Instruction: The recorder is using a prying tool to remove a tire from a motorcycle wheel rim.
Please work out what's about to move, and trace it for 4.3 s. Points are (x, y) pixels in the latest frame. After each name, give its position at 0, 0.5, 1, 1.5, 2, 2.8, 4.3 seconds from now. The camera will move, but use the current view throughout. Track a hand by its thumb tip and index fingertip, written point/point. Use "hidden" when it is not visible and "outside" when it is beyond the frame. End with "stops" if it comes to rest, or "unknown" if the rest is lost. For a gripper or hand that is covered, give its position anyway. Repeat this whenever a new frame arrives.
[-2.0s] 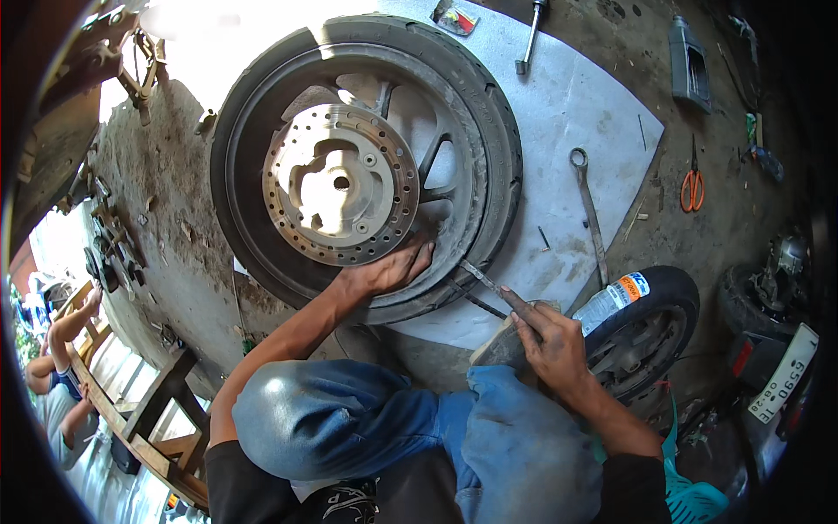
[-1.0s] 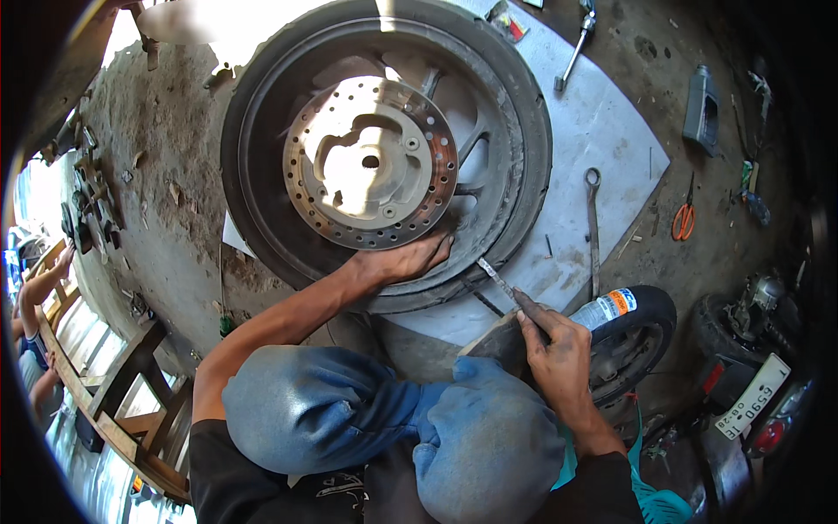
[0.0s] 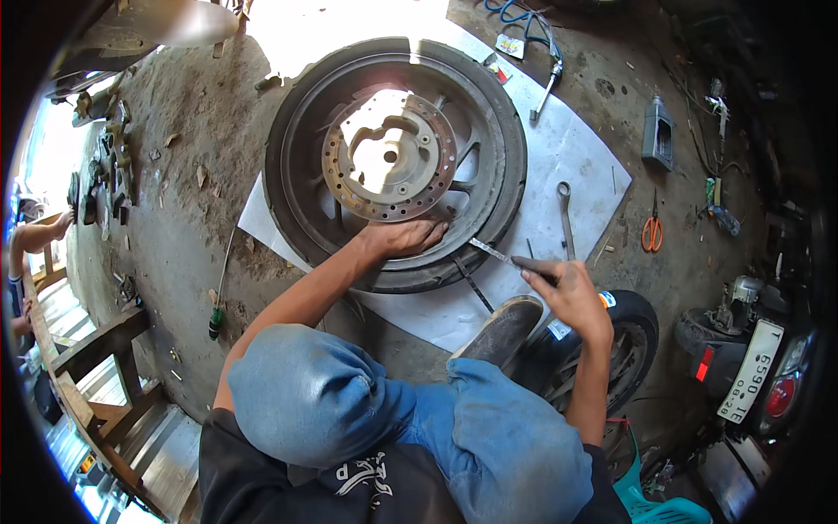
metal tire lever: (516, 261) (500, 305) (485, 294) (476, 299) (476, 286) (511, 269) (539, 245)
left hand: (425, 228)/(442, 216) (433, 236)/(445, 217) (425, 281)/(421, 240) (441, 280)/(424, 245) (435, 270)/(418, 239) (476, 254)/(455, 201) (482, 256)/(457, 209)
right hand: (528, 276)/(526, 266) (515, 321)/(512, 306) (488, 311)/(486, 290) (482, 316)/(480, 293) (476, 298)/(476, 289) (518, 287)/(515, 270) (548, 261)/(547, 248)

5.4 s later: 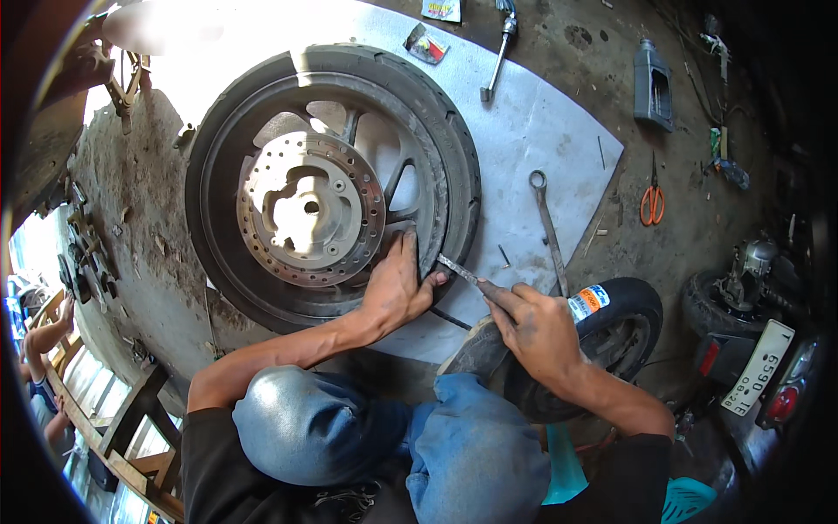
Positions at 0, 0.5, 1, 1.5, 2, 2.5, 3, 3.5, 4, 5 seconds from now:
metal tire lever: (483, 284) (473, 260) (497, 266) (485, 266) (487, 257) (488, 260) (489, 250) (488, 277) (486, 284) (466, 282)
left hand: (439, 275)/(410, 230) (451, 262)/(422, 214) (444, 268)/(433, 193) (439, 271)/(421, 190) (440, 264)/(419, 183) (442, 305)/(413, 227) (444, 304)/(415, 222) (435, 300)/(409, 235) (438, 239)/(414, 201) (446, 240)/(408, 198)
right hand: (493, 307)/(485, 281) (486, 263)/(494, 255) (506, 279)/(513, 267) (492, 274)/(502, 264) (489, 267)/(499, 254) (493, 266)/(506, 254) (492, 257)/(509, 246) (499, 292)/(503, 277) (494, 298)/(490, 287) (463, 295)/(463, 299)

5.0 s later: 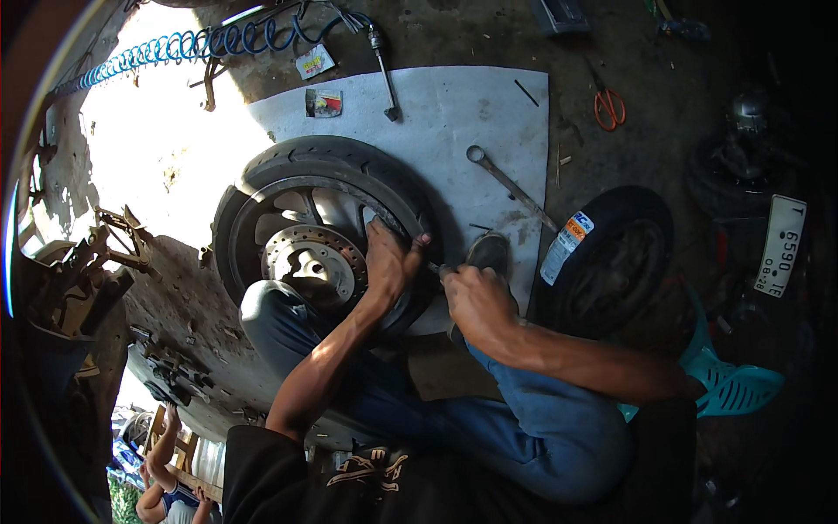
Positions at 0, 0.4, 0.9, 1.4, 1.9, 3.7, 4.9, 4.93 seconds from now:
metal tire lever: (445, 272) (435, 263) (463, 278) (464, 289) (451, 293) (462, 269) (450, 293) (448, 294)
left hand: (426, 238)/(385, 217) (423, 236)/(380, 212) (427, 283)/(397, 247) (432, 282)/(394, 246) (432, 287)/(395, 250) (435, 268)/(404, 244) (432, 273)/(401, 255) (429, 271)/(399, 254)
right hand: (445, 284)/(449, 285) (427, 279)/(436, 280) (478, 287)/(477, 277) (475, 287)/(480, 303) (448, 291)/(434, 303) (455, 261)/(460, 280) (435, 266)/(443, 292) (432, 267)/(440, 293)

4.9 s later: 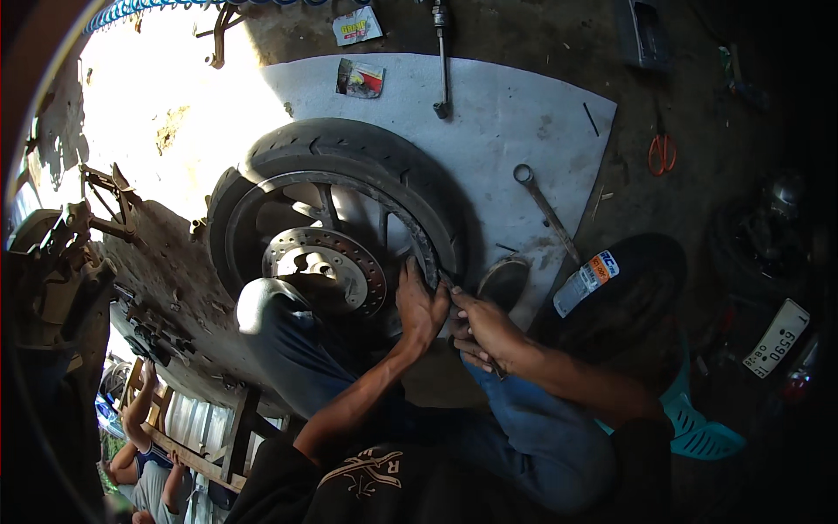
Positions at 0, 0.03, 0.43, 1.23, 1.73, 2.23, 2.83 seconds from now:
metal tire lever: (467, 321) (465, 322) (484, 295) (448, 321) (496, 251) (480, 288) (535, 283)
left hand: (445, 284)/(414, 259) (442, 283)/(411, 257) (449, 270)/(417, 249) (437, 274)/(412, 253) (455, 265)/(419, 244) (446, 272)/(422, 255) (457, 252)/(417, 236)
right hand: (456, 289)/(460, 319) (452, 289)/(457, 320) (471, 275)/(487, 304) (439, 278)/(434, 306) (473, 238)/(503, 258) (448, 256)/(461, 283) (514, 257)/(519, 286)

